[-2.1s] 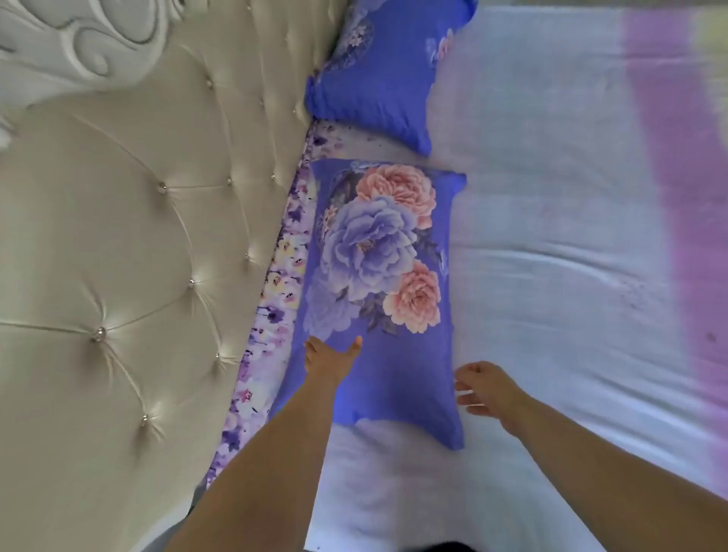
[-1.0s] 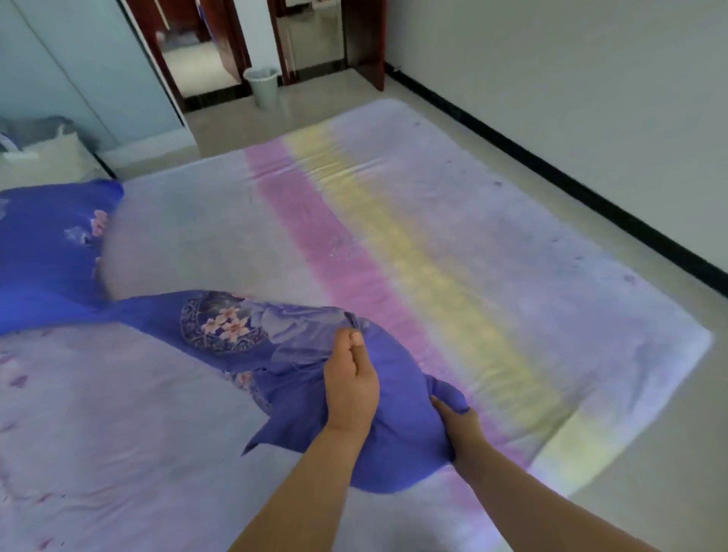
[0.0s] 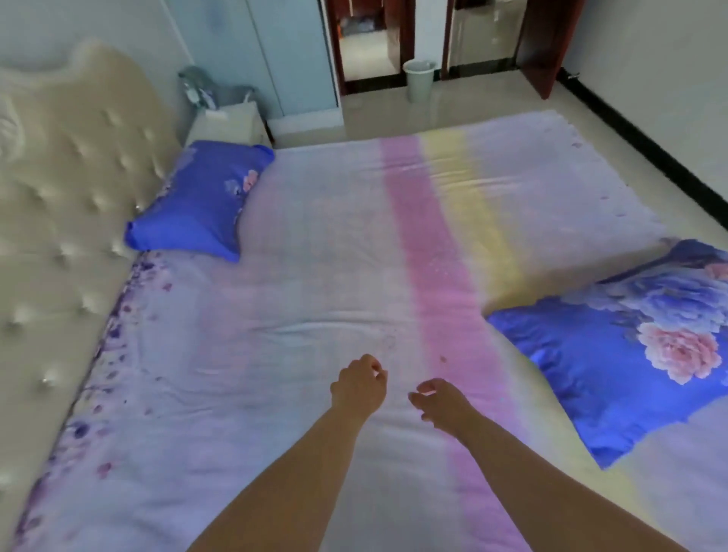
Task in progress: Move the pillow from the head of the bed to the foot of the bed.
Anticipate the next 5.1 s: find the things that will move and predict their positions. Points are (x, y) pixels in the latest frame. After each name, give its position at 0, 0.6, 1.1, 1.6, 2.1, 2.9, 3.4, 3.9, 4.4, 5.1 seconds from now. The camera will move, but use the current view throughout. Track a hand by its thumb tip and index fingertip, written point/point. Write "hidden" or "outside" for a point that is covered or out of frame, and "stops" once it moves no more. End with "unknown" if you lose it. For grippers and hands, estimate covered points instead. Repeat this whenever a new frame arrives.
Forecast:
blue pillow with small flower prints: (205, 199) (205, 199) (205, 199) (205, 199) (196, 236) (207, 263) (223, 315) (239, 417) (220, 522) (474, 287)
left hand: (374, 367)/(373, 366) (191, 363)/(185, 349) (204, 357)/(187, 337) (225, 351)/(205, 329) (225, 350)/(205, 329) (225, 351)/(206, 329) (223, 377)/(227, 382) (267, 534)/(264, 539) outside (444, 381)/(438, 376)
right hand: (398, 393)/(410, 392) (208, 340)/(213, 336) (225, 341)/(231, 336) (219, 284)/(217, 286) (228, 255)/(224, 259) (259, 306)/(267, 313) (274, 416)/(282, 426) (298, 451)/(324, 456) outside (545, 350)/(541, 353)

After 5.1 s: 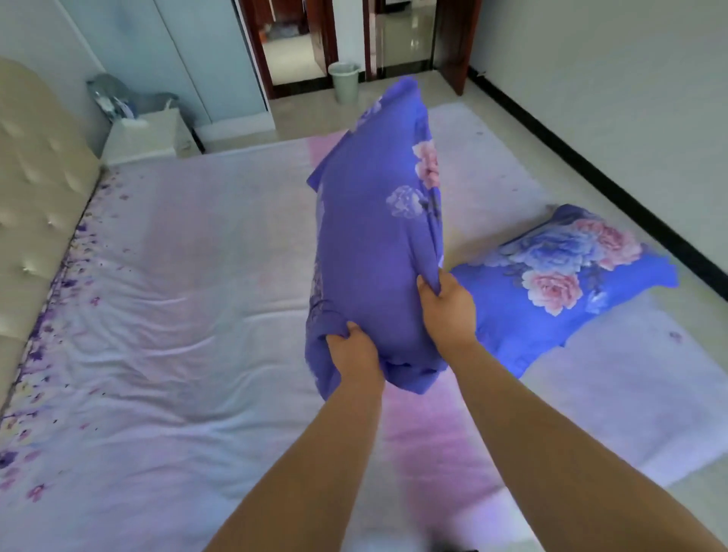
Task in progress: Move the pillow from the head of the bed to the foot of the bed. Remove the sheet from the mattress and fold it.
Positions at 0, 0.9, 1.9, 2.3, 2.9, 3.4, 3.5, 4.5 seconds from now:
blue pillow with small flower prints: (375, 239) (484, 186) hidden hidden hidden hidden hidden hidden
pastel striped sheet with floral border: (273, 296) (273, 296) (273, 296) (273, 296) (28, 495) (37, 512) (27, 519) (13, 522)
left hand: (357, 318)/(354, 316) (355, 378)/(356, 379) outside outside outside outside outside outside
right hand: (426, 277)/(427, 282) (386, 349)/(388, 346) outside outside outside outside outside outside

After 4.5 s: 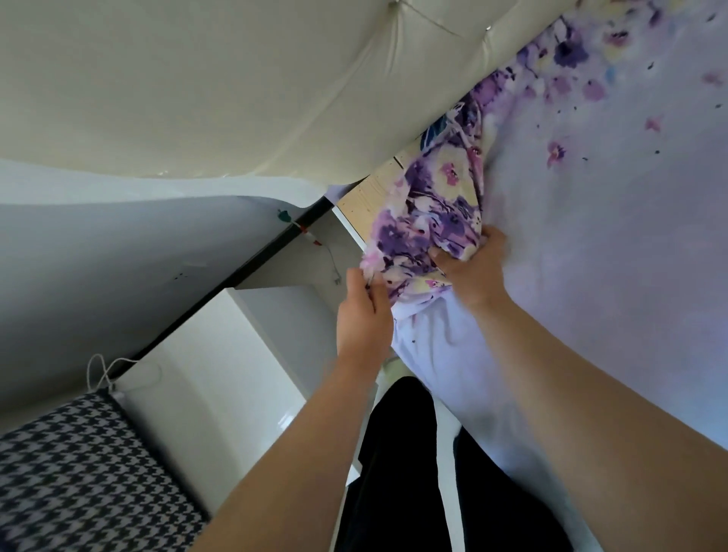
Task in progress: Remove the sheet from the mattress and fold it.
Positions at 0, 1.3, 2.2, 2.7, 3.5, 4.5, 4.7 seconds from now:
pastel striped sheet with floral border: (591, 216) (610, 249) (637, 272) (686, 322) outside outside outside
left hand: (382, 274)/(379, 289) (379, 274)/(365, 295) (428, 340)/(403, 358) (378, 427)/(361, 417) outside outside outside
right hand: (430, 250)/(475, 234) (490, 284)/(487, 299) (556, 378)/(557, 387) (701, 506)/(697, 528) outside outside outside

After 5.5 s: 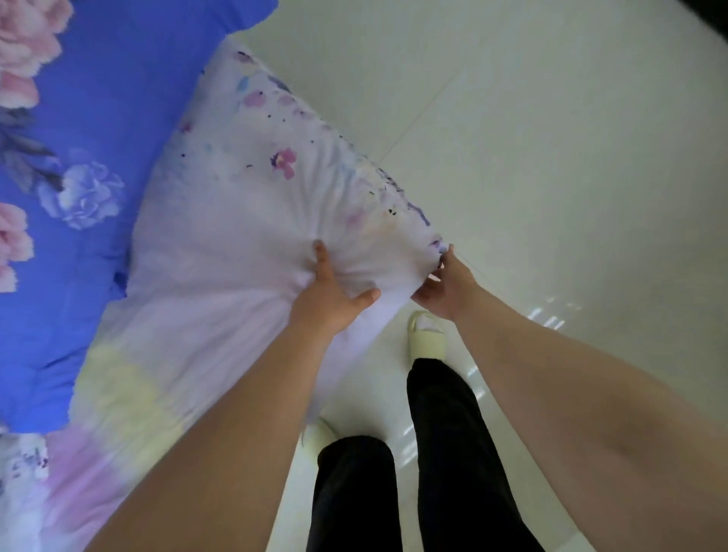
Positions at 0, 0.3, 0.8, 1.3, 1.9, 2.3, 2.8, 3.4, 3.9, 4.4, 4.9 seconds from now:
pastel striped sheet with floral border: (250, 250) (246, 267) (219, 219) (223, 225) (237, 274) (238, 274) (237, 272) (201, 260) (201, 330) (134, 304) outside
left hand: (375, 289)/(314, 241) (427, 256)/(431, 226) (342, 273)/(345, 253) (338, 277)/(347, 268) (374, 292)/(383, 281) (442, 268)/(410, 263) (377, 254)/(382, 254) (252, 203)/(230, 180) (173, 292)/(161, 231) outside/(6, 227) (178, 289)/(198, 248)
right hand: (443, 244)/(419, 252) (418, 258)/(415, 249) (371, 291)/(398, 257) (420, 307)/(420, 299) (469, 290)/(460, 289) (480, 248)/(437, 244) (413, 245)/(417, 245) (345, 291)/(369, 267) (300, 291)/(301, 237) (310, 338)/(337, 292) (282, 193)/(235, 138)

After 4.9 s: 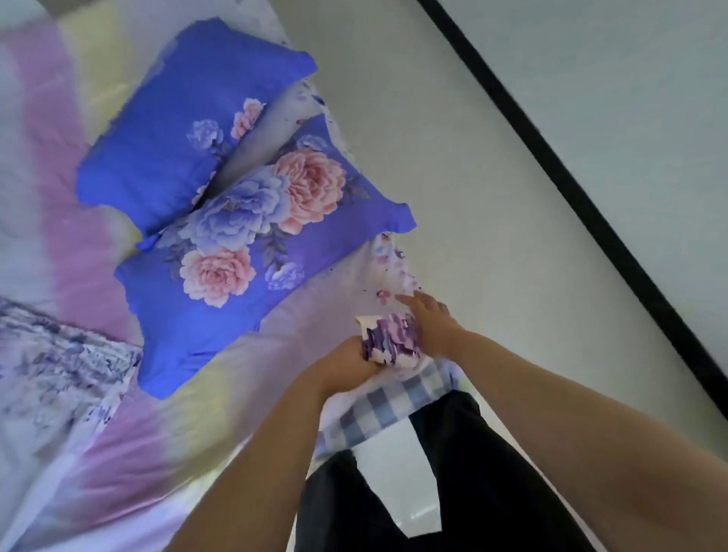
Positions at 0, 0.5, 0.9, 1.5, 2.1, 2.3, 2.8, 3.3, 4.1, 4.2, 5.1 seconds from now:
pastel striped sheet with floral border: (239, 376) (93, 295) (126, 226) (212, 105) (55, 65) (29, 73) (91, 166) (91, 166) (91, 166) (91, 166) outside
left hand: (394, 363)/(398, 350) (336, 356)/(335, 366) (376, 362)/(367, 338) (381, 245)/(355, 251) (252, 126)/(238, 106) (185, 115)/(136, 113) outside/(266, 10) outside outside outside outside
right hand: (417, 333)/(402, 302) (500, 260)/(502, 267) (516, 216)/(504, 220) (439, 19)/(432, 27) (309, 98)/(291, 97) (282, 41)/(270, 41) outside outside outside outside outside

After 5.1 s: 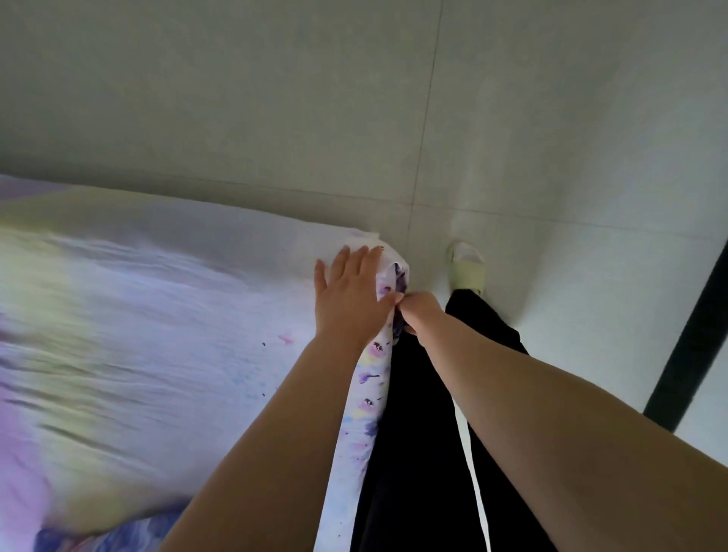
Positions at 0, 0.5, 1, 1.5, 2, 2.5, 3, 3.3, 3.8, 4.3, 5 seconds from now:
pastel striped sheet with floral border: (159, 341) (172, 339) (174, 344) (179, 332) (145, 338) (94, 381) outside outside outside outside outside
left hand: (387, 287)/(372, 244) (374, 284)/(353, 245) (383, 296)/(375, 257) (385, 272)/(379, 259) (331, 291)/(340, 290) (326, 306)/(345, 301) (254, 420)/(260, 395) outside outside outside outside
right hand: (400, 302)/(395, 303) (472, 207)/(456, 193) (407, 250)/(404, 276) (428, 233)/(428, 250) (383, 250)/(395, 250) (400, 276)/(404, 275) (312, 381)/(324, 379) (243, 457)/(257, 454) outside outside outside

